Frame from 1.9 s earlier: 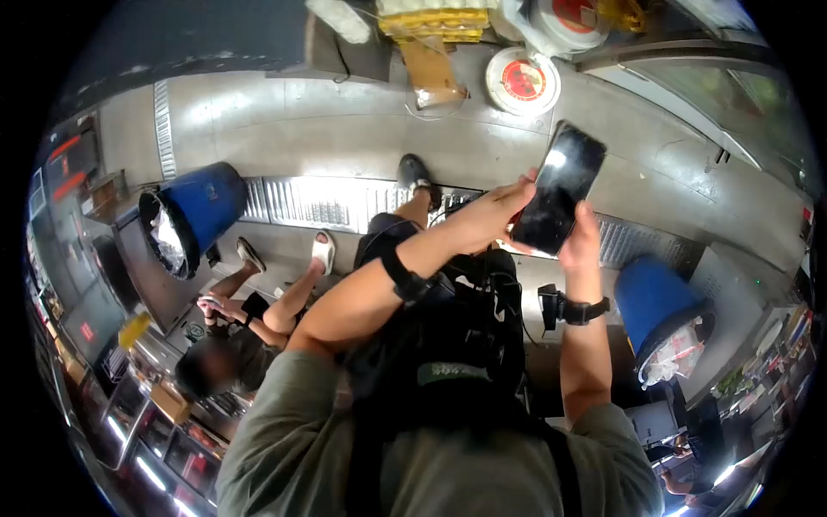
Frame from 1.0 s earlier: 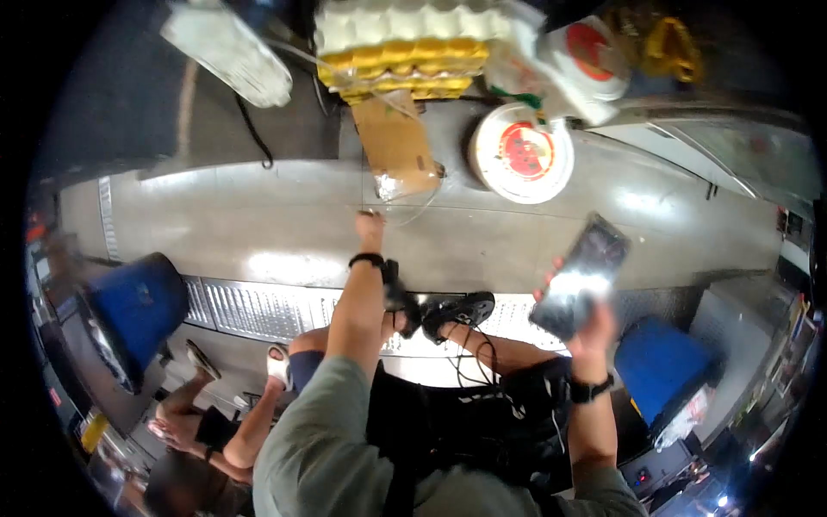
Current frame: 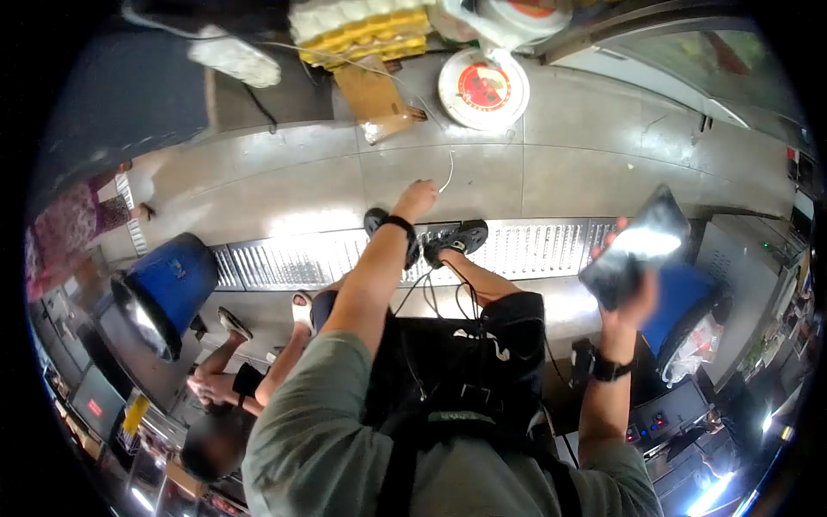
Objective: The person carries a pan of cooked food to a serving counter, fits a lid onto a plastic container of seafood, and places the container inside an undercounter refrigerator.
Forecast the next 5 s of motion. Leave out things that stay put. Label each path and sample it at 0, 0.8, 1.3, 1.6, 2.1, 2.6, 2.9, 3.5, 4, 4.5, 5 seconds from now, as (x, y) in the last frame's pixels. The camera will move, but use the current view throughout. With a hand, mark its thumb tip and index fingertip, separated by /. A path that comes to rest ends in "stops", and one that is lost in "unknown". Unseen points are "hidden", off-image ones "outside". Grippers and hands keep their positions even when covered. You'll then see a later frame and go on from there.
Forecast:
black smartphone: (634, 247) (609, 263) hidden hidden hidden hidden hidden hidden hidden hidden hidden
white charging cable: (433, 119) (412, 100) (716, 202) hidden hidden hidden hidden hidden outside hidden hidden
left hand: (434, 198)/(433, 193) (443, 153)/(445, 147) (722, 163)/(729, 157) unknown
right hand: (652, 269)/(636, 222) (627, 283)/(612, 241) unknown

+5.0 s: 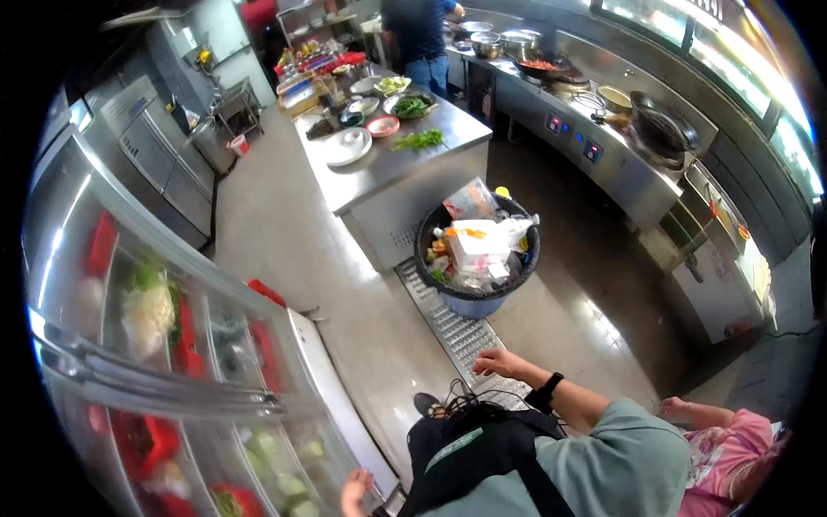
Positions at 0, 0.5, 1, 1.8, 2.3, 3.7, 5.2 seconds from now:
left hand: (364, 473)/(368, 475) (279, 273)/(281, 269) (284, 218)/(288, 217) (282, 182)/(287, 183) (265, 148)/(270, 149) (227, 64)/(231, 57) (235, 55)/(234, 50)
right hand: (475, 360)/(476, 368) (372, 283)/(373, 286) (342, 207)/(342, 209) (295, 174)/(298, 176) (285, 163)/(287, 164) (242, 59)/(245, 57) (222, 67)/(222, 63)

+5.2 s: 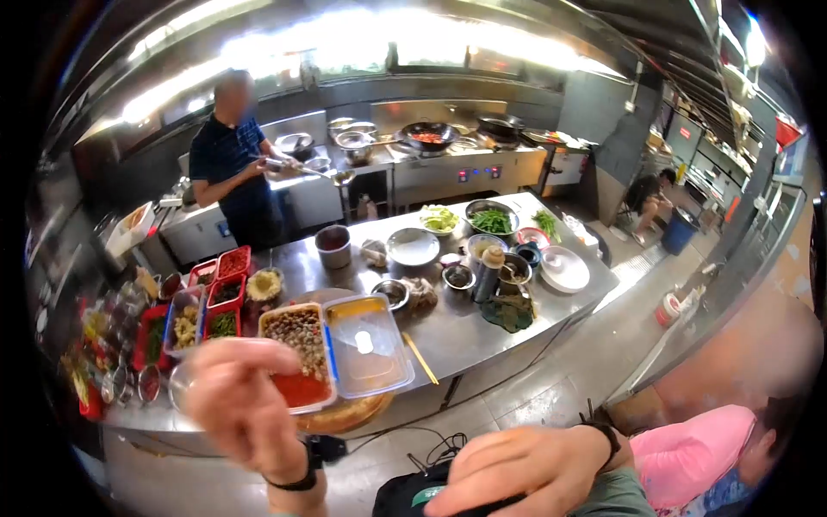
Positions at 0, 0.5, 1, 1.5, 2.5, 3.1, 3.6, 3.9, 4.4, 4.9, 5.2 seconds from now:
white paper order slip: hidden hidden hidden hidden (727, 269) (727, 269) (727, 269) (727, 269) (726, 269) (710, 224) (697, 205)
left hand: (269, 398)/(227, 364) (582, 393)/(590, 377) (631, 367)/(630, 364) (647, 294)/(647, 294) (669, 229)/(667, 230) (676, 211)/(677, 210) (695, 212)/(695, 213) (703, 218)/(704, 220) (713, 222)/(714, 224) (712, 220)/(712, 222) (700, 208)/(700, 210)
right hand: outside (665, 379)/(661, 363) (651, 368)/(647, 369) (663, 295)/(666, 301) (686, 236)/(686, 234) (708, 248)/(709, 251) (725, 262)/(727, 267) (727, 268)/(731, 271) (725, 267)/(728, 270) (708, 221)/(710, 221) (694, 202)/(696, 203)

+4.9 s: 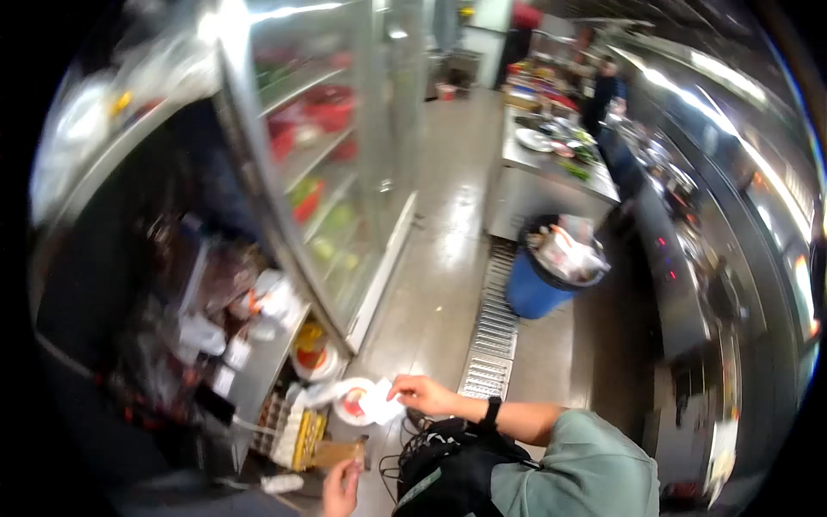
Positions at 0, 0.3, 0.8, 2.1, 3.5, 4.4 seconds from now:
white paper order slip: (380, 402) (499, 392) (656, 345) (686, 245) (676, 207) (675, 210)
left hand: (357, 474)/(354, 461) (468, 437)/(465, 415) (656, 353)/(658, 338) (690, 246)/(688, 244) (680, 209)/(677, 206) (678, 212)/(677, 209)
right hand: (399, 401)/(389, 399) (517, 400)/(510, 396) (668, 355)/(666, 350) (693, 263)/(692, 261) (681, 216)/(679, 215) (682, 217)/(680, 216)

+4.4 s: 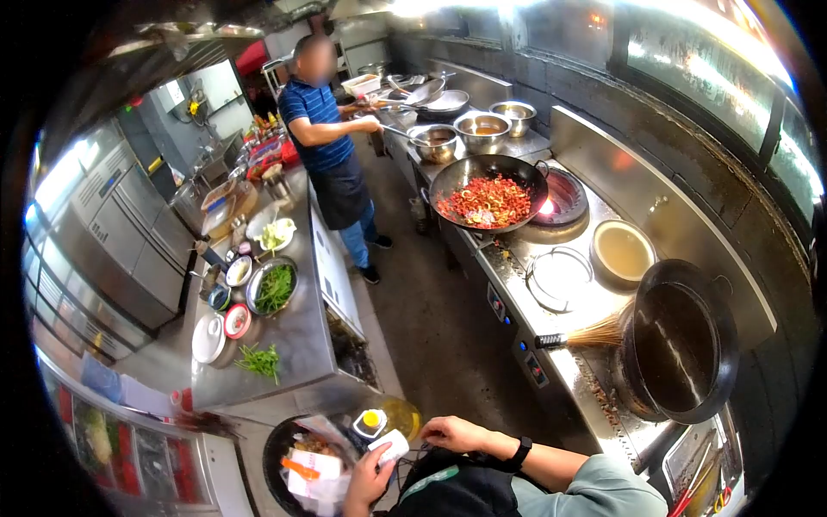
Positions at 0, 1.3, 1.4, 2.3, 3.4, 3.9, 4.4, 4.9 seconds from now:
right hand: (428, 442)/(422, 437) (422, 450)/(416, 445) stops

